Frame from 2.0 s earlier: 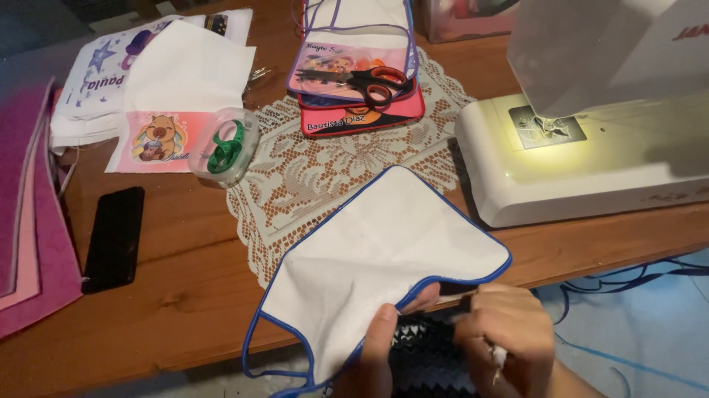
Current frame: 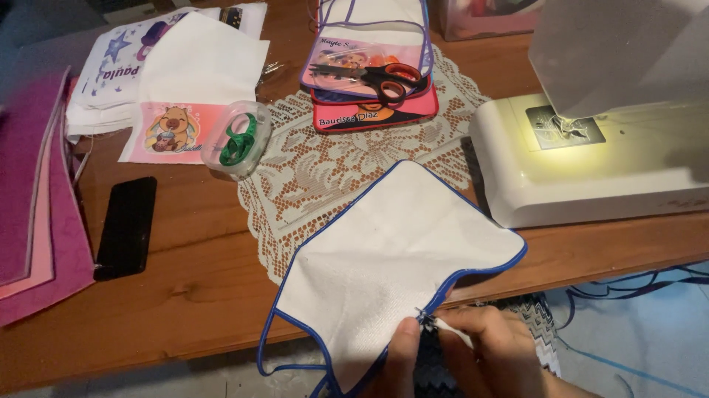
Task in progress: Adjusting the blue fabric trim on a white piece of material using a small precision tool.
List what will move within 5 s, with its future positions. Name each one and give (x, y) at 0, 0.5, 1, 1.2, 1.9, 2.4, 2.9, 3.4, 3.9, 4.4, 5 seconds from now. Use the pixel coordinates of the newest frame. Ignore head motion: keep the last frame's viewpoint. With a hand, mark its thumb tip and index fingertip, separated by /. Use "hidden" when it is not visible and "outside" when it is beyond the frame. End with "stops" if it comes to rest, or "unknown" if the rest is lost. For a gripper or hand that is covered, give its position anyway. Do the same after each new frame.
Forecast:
white seam ripper: (454, 333) (471, 338) (486, 334) (472, 333) (479, 306) (508, 327) (481, 337) (484, 333) (512, 344) (508, 343) (484, 355)
right hand: (446, 333)/(444, 315) (441, 333)/(449, 307) (467, 317)/(461, 329) (449, 310)/(447, 297) (445, 307)/(442, 291) (476, 303)/(468, 310) (478, 317)/(458, 305) (436, 331)/(446, 307) (457, 329)/(454, 311) (493, 340)/(498, 327) (472, 372)/(456, 340)

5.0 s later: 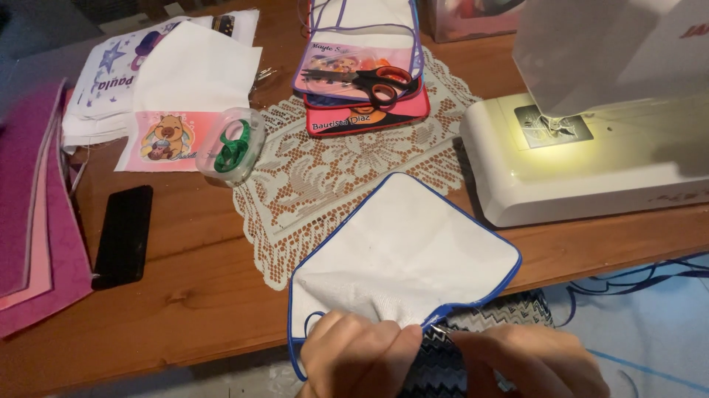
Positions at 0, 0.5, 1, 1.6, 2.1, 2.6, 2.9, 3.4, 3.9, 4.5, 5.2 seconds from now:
white seam ripper: (471, 352) (458, 341) (474, 357) (474, 357) (467, 336) (465, 355) (465, 357) (458, 357) (462, 356) stops
left hand: (418, 332)/(418, 325) (429, 335)/(422, 328) (416, 336)/(414, 329) (418, 336)/(418, 329) (428, 337)/(424, 331) (411, 336)/(412, 337) (408, 333)/(405, 346) (422, 345)/(419, 336) (402, 326)/(403, 342) (395, 329)/(392, 355) (418, 336)/(418, 313)
right hand: (458, 368)/(443, 337) (455, 351)/(439, 334) (519, 358)/(565, 362) (465, 375)/(447, 346) (456, 331)/(461, 328) (475, 369)/(451, 361) (475, 364)/(454, 379) (449, 352)/(431, 349) (460, 336)/(445, 348) (451, 368)/(441, 347) (461, 346)/(448, 350)

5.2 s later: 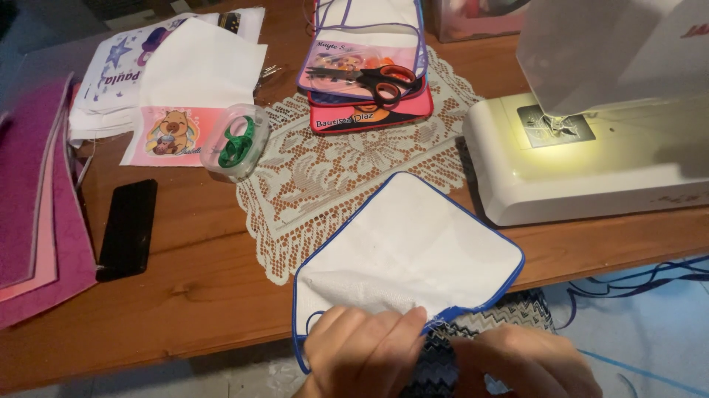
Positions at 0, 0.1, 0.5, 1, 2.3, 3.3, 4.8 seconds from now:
white seam ripper: (468, 356) (468, 356) (462, 349) (478, 321) (495, 341) (489, 321) (491, 346)
left hand: (421, 333)/(421, 311) (423, 335)/(422, 311) (414, 328)/(416, 320) (410, 321)/(416, 318) (432, 329)/(424, 324) (424, 328)/(419, 321) (425, 334)/(418, 318)
right hand: (464, 344)/(450, 348) (465, 339)/(450, 341) (434, 335)/(437, 347) (447, 320)/(445, 310) (469, 320)/(472, 347) (451, 315)/(450, 321) (482, 321)/(463, 310)

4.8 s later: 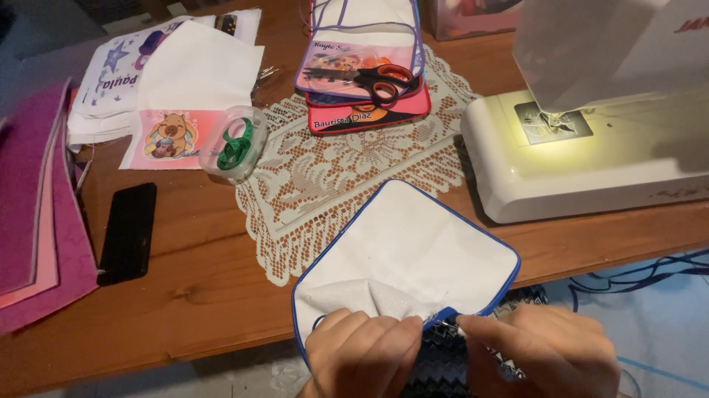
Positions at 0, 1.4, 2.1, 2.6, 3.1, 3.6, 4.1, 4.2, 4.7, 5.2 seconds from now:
white seam ripper: (487, 348) (513, 357) (494, 320) (555, 332) (515, 334) (536, 354) (489, 330) (493, 305) (482, 347) (481, 359)
left hand: (420, 337)/(413, 320) (420, 310)/(420, 312) (421, 323)/(424, 322) (414, 323)/(417, 321) (429, 322)/(424, 325) (429, 316)/(423, 316) (415, 316)/(422, 313) (406, 306)/(410, 306) (398, 314)/(407, 315) (404, 318)/(412, 318)
right hand: (479, 323)/(459, 312) (489, 352)/(474, 333) (454, 313)/(460, 321) (527, 346)/(514, 316) (451, 306)/(489, 333) (447, 337)/(455, 347) (439, 336)/(469, 342) (440, 321)/(491, 337) (477, 353)/(456, 329) (453, 338)/(445, 339)

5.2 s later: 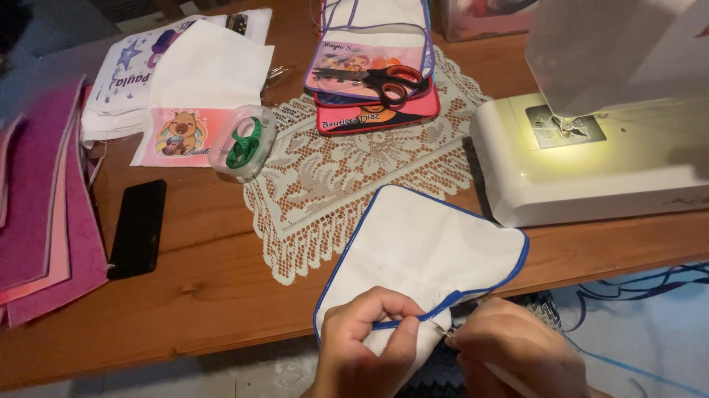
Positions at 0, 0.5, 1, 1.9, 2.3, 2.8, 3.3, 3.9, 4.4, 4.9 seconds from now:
white seam ripper: (490, 365) (490, 364) (498, 346) (570, 329) (513, 326) (493, 357) (512, 343) (493, 368) (473, 355) (478, 355)
left hand: (411, 321)/(419, 321) (412, 323)/(420, 321) (416, 337)/(427, 325) (422, 331)/(425, 324) (423, 329)/(422, 323) (425, 328)/(424, 326) (443, 331)/(432, 324) (426, 333)/(404, 347) (428, 331)/(408, 347) (428, 327)/(411, 348)
right hand: (461, 342)/(453, 343) (460, 341)/(452, 339) (453, 341)/(435, 318) (522, 347)/(531, 318) (464, 316)/(478, 326) (468, 338)/(461, 349) (455, 336)/(466, 331) (478, 373)/(468, 356) (474, 371)/(465, 361) (483, 366)/(466, 360)

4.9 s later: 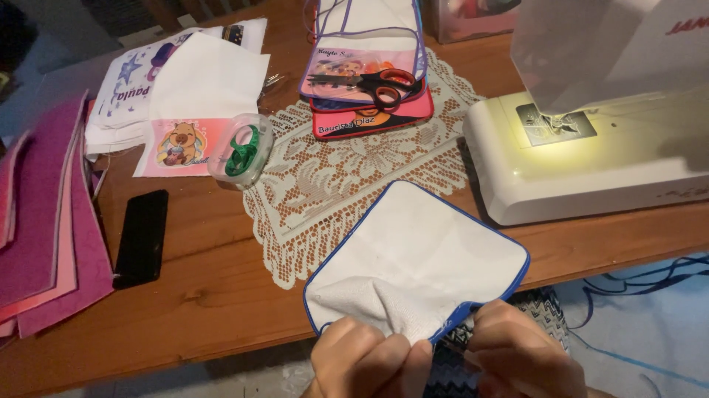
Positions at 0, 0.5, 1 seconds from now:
white seam ripper: (474, 359) (501, 370) (490, 341)
left hand: (424, 332)/(407, 354) (415, 356)/(416, 344) (412, 336)/(414, 341)
right hand: (478, 370)/(463, 365) (476, 371)/(484, 359) (479, 351)/(474, 335)

